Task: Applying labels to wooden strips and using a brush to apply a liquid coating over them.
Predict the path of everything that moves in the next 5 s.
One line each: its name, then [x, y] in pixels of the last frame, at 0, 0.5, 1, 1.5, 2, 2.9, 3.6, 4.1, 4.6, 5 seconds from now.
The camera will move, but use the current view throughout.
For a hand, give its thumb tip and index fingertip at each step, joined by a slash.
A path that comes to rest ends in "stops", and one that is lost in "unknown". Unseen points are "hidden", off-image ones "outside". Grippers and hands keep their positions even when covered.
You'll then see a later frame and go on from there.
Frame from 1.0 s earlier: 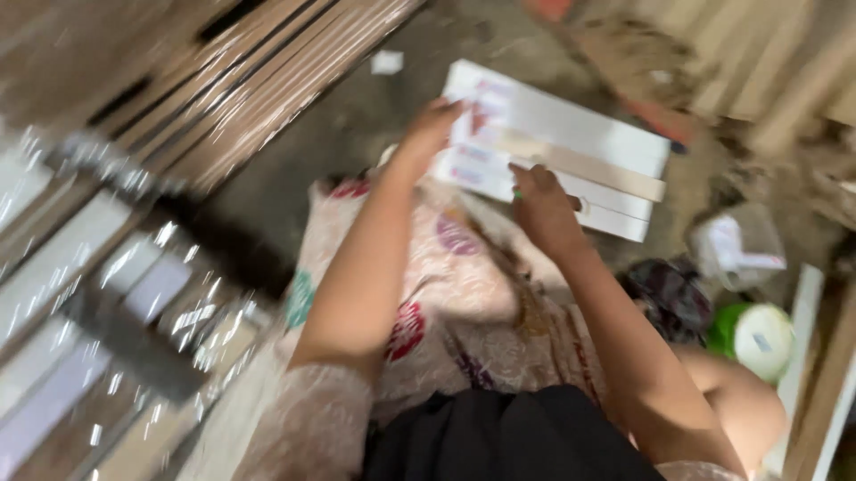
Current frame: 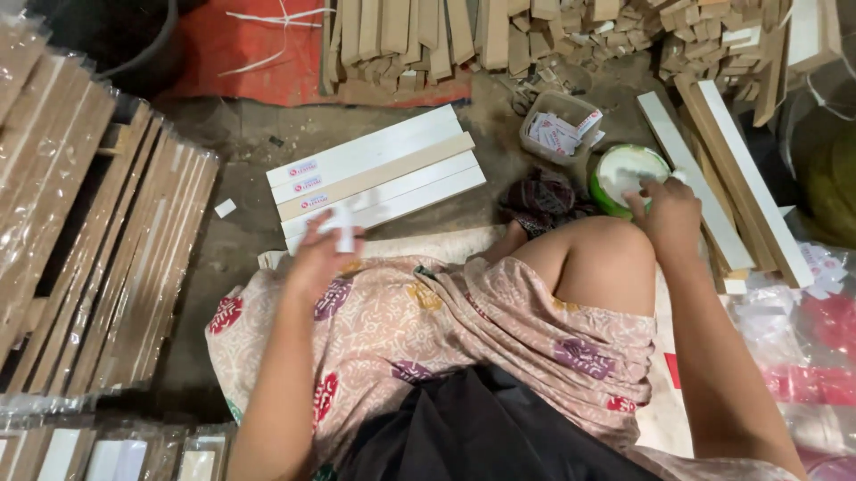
white labeled wooden strip: [395, 207] [395, 207] [395, 207] [395, 207] [364, 232] [340, 249] [381, 203] [375, 191] [377, 192] [319, 153]
small white paper labels: [340, 227] [482, 201] hidden hidden hidden hidden hidden hidden hidden hidden
left hand: [337, 230]/[331, 209] [470, 210]/[453, 191] [464, 238]/[463, 244] [374, 323]/[377, 292] [218, 468]/[222, 446] [261, 365]/[263, 339] [229, 109]/[209, 108] unknown
right hand: [624, 192]/[641, 183] [483, 185]/[474, 172] [588, 116]/[593, 115] [434, 216]/[413, 198] [448, 224]/[443, 198] [408, 226]/[448, 236] [447, 234]/[436, 208] [461, 233]/[435, 205] [462, 219]/[461, 191] [439, 200]/[437, 159]

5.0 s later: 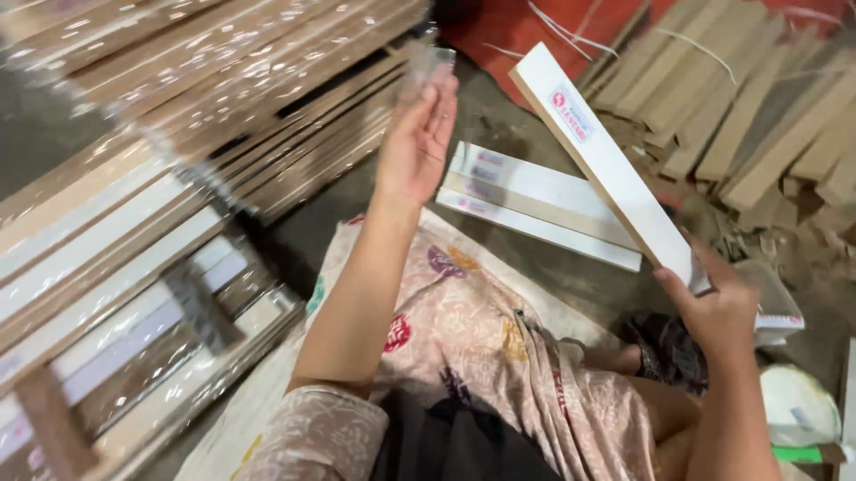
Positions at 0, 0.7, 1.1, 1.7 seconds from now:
white labeled wooden strip: [615, 171] [531, 217] [535, 217] [552, 213]
clear plastic sleeve: [427, 75] [393, 110] [392, 109] [388, 115]
left hand: [424, 97]/[426, 75] [399, 109]/[399, 106] [379, 106]/[397, 99] [424, 122]/[415, 86]
right hand: [661, 276]/[687, 240] [582, 284]/[608, 248] [585, 283]/[609, 248] [602, 286]/[627, 249]

